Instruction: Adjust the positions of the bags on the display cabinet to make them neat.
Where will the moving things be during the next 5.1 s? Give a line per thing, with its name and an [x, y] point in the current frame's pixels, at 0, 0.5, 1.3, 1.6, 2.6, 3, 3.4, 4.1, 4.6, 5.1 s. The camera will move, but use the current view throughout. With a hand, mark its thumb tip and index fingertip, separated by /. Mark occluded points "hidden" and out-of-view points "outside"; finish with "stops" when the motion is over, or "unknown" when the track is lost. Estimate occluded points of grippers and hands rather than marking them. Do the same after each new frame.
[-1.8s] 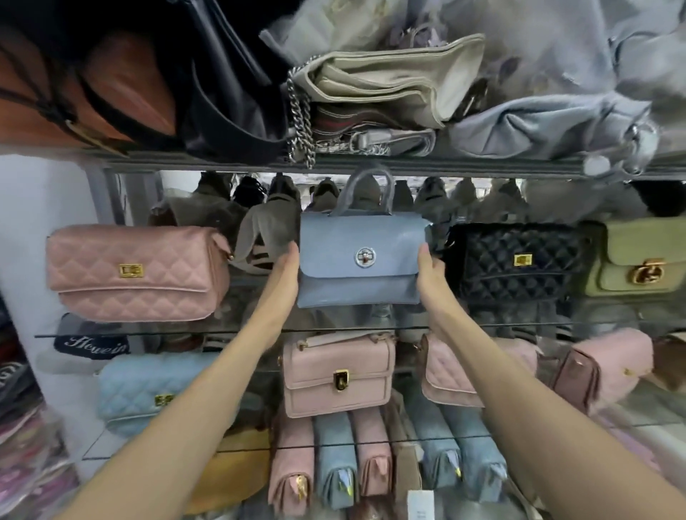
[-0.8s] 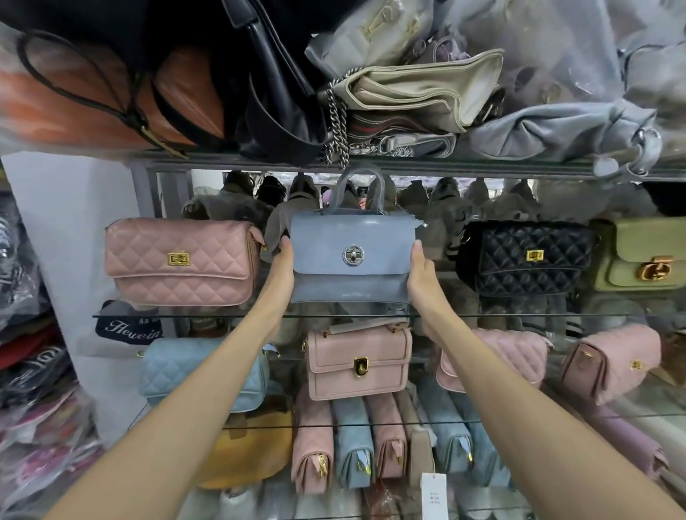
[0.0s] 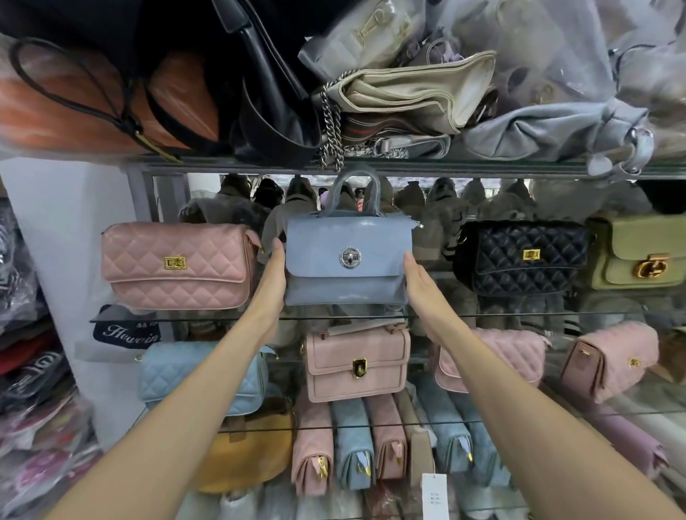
left hand: [279, 240]/[304, 245] [279, 241]/[296, 243] [291, 242]/[294, 251] [287, 313]/[293, 317] [290, 351]/[298, 360] [302, 363]/[307, 361] [298, 356]/[299, 360] [297, 386]/[303, 372] [303, 395]/[297, 378] [297, 400]/[294, 380]
right hand: [408, 251]/[401, 261] [402, 254]/[397, 267] [402, 259]/[398, 269] [418, 316]/[408, 329] [409, 334]/[401, 336] [413, 341]/[401, 348] [413, 347]/[399, 353] [406, 356]/[393, 370] [409, 358]/[387, 370] [405, 359]/[387, 367]

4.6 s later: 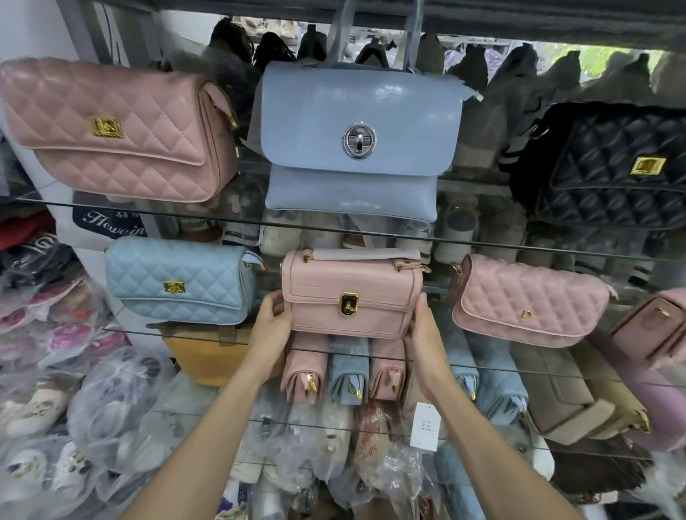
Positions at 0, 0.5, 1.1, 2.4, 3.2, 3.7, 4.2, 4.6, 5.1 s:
black quilted bag with gold clasp: [620, 166] [620, 166] [620, 166] [620, 166] [588, 174] [583, 173] [569, 177] stops
left hand: [294, 313]/[290, 294] [286, 318]/[286, 295] [286, 311]/[286, 293] [279, 289]/[284, 285] [578, 109]/[538, 125] [532, 111]/[536, 123] [517, 111]/[522, 124] [520, 113]/[527, 127] [532, 129]/[515, 130]
right hand: [423, 291]/[395, 299] [419, 291]/[396, 295] [420, 299]/[398, 304] [447, 307]/[435, 307] outside outside outside outside outside

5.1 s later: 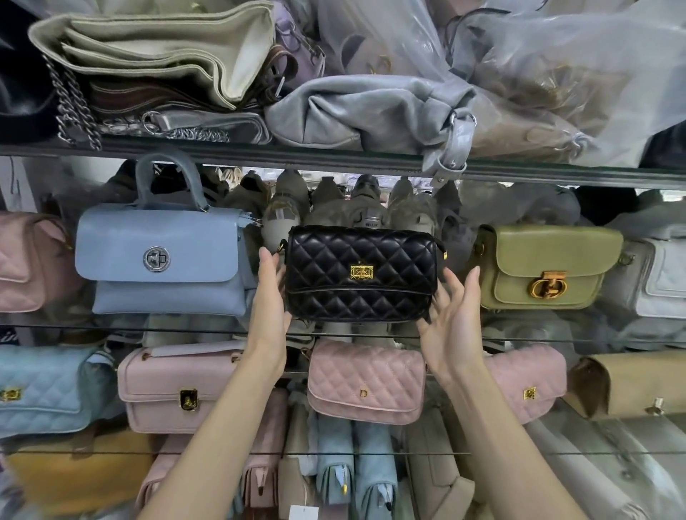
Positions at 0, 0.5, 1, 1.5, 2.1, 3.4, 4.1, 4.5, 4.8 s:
pink quilted bag with D emblem: [366, 382] [366, 382] [366, 382] [366, 382] [366, 381] [352, 386] [350, 390] stops
left hand: [265, 250]/[285, 246] [266, 249]/[292, 246] [246, 293]/[271, 301] [287, 358]/[304, 369] [294, 356]/[319, 363] [263, 382]/[290, 381] [259, 391]/[285, 388] stops
right hand: [472, 267]/[438, 258] [467, 267]/[434, 261] [472, 314]/[446, 307] [457, 361]/[437, 359] [449, 370]/[435, 372] [446, 385]/[431, 382] [441, 396]/[426, 391] [441, 398]/[427, 394] [444, 398]/[433, 397]

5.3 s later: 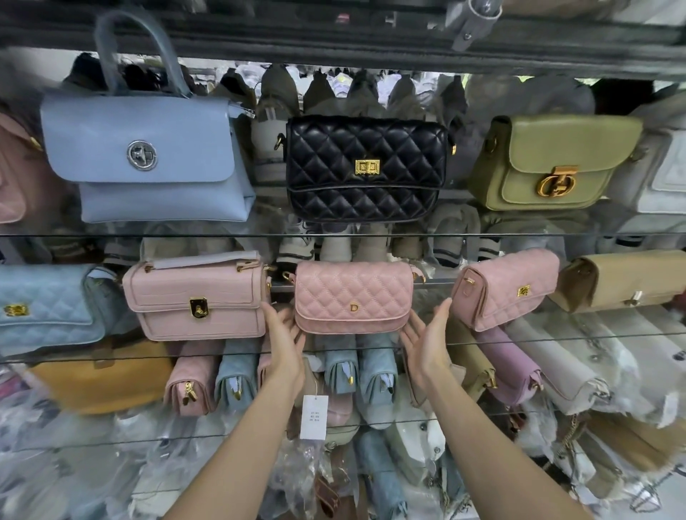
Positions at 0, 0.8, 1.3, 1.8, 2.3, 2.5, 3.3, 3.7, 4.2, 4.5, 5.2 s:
left hand: [265, 302]/[289, 305] [428, 327]/[443, 328] [471, 303]/[475, 303] [450, 290]/[454, 290] [454, 286]/[468, 279] [450, 285]/[458, 280] [440, 279]/[453, 277] [441, 280]/[444, 280] [451, 280]/[444, 278] [434, 285]/[442, 281] [443, 289]/[442, 290]
right hand: [448, 299]/[440, 304] [571, 317]/[551, 311] [597, 312]/[573, 310] [603, 269]/[557, 276] [594, 264]/[550, 269] [596, 267]/[548, 272] [605, 285]/[542, 287] [597, 283]/[543, 288] [584, 290]/[557, 286] [581, 288]/[536, 288] [592, 275]/[574, 278]

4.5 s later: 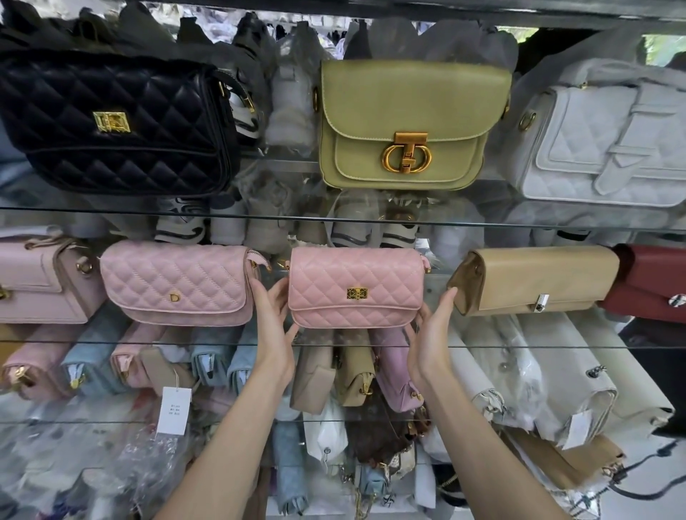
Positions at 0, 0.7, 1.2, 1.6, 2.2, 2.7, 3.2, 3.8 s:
olive green bag with gold buckle: [409, 124] [409, 124] [409, 124] [406, 130] [402, 130] [380, 134] [374, 135] [373, 135]
left hand: [252, 277]/[290, 271] [264, 282]/[274, 282] [285, 107]/[306, 111] [294, 73]/[302, 104] [274, 73]/[326, 94] [241, 79]/[287, 100] [224, 90]/[271, 110] [222, 100]/[272, 121]
right hand: [451, 289]/[419, 285] [452, 274]/[440, 276] [521, 122]/[491, 130] [523, 106]/[499, 123] [532, 90]/[496, 115] [523, 114]/[485, 130] [504, 109]/[482, 119] [500, 124]/[479, 129]

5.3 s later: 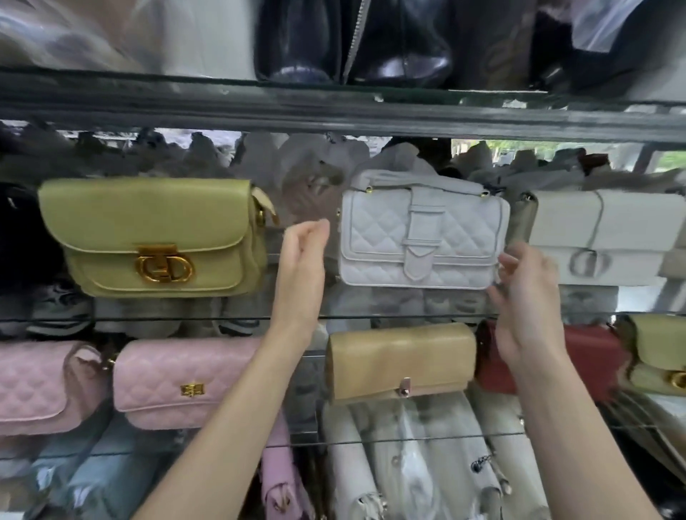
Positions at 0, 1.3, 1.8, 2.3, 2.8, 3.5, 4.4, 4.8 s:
white quilted handbag with buckle strap: [422, 238] [423, 239] [407, 242] [398, 244] [389, 245] [389, 245] [378, 237] [378, 237]
left hand: [323, 223]/[331, 225] [320, 203]/[356, 210] [301, 209]/[344, 216] [288, 222]/[330, 220] [271, 225]/[308, 224] [279, 226]/[311, 226] [305, 356]/[327, 358] [316, 360]/[336, 364]
right hand: [518, 244]/[511, 245] [550, 225]/[517, 220] [539, 229]/[518, 225] [543, 236]/[515, 227] [528, 233]/[506, 227] [538, 235]/[503, 225] [512, 342]/[494, 341] [489, 347]/[469, 347]

